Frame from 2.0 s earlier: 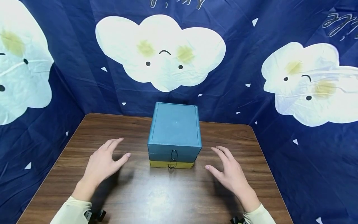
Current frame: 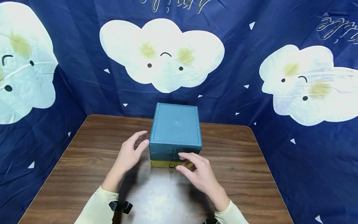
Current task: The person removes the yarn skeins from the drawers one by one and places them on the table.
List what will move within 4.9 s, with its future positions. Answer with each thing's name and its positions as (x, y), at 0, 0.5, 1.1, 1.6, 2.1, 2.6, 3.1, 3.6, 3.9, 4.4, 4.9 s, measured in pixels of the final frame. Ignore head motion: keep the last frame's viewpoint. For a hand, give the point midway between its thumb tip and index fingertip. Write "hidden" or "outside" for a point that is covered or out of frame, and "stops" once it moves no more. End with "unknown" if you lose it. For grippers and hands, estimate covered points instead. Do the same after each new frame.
top blue drawer: (175, 149) (175, 149) (175, 150) (174, 152) (174, 156) (174, 161) (174, 164) stops
left hand: (142, 136) (146, 135) stops
right hand: (173, 163) (169, 163) (170, 164) (170, 167) (170, 173) (170, 183) (170, 192) (172, 190) (180, 185) (186, 168) (181, 167)

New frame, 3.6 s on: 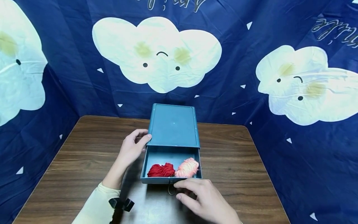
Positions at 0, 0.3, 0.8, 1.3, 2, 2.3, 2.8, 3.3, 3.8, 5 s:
pink yarn skein: (187, 169) (187, 169) (187, 169) (187, 169) (181, 170) (180, 171) (183, 167) (189, 155) (201, 143) (208, 136)
right hand: (170, 193) (179, 188) (184, 170) (179, 169) (173, 170) (174, 169) (177, 163) (188, 151) (201, 140) (205, 133)

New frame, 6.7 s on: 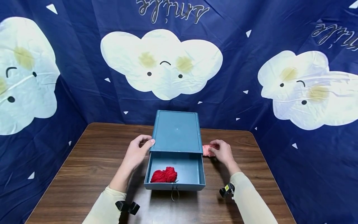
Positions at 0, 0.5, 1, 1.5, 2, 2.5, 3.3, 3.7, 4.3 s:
right hand: (206, 146) (207, 144) (208, 139) (206, 137) (195, 146) (185, 153) (168, 167) (164, 171) (160, 174)

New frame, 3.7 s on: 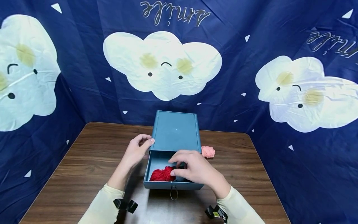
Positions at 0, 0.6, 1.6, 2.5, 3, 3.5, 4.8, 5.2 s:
red yarn skein: (163, 175) (163, 175) (162, 175) (167, 169) (179, 157) (194, 144) (219, 147) (221, 151)
right hand: (164, 169) (160, 173) (163, 174) (171, 167) (182, 155) (199, 144) (221, 148) (224, 153)

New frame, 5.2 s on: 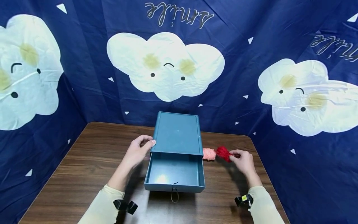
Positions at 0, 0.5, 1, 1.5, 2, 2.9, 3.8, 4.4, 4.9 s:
right hand: (226, 155) (227, 158) (226, 158) (228, 158) (222, 157) (204, 168) (183, 196) (173, 207) (169, 208)

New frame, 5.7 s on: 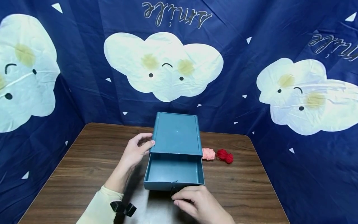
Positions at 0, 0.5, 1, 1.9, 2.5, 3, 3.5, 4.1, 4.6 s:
top blue drawer: (175, 174) (175, 170) (175, 163) (175, 160) stops
right hand: (168, 203) (169, 190) (169, 179) (170, 171) (174, 175) (173, 177) (168, 179) (167, 180) (165, 184)

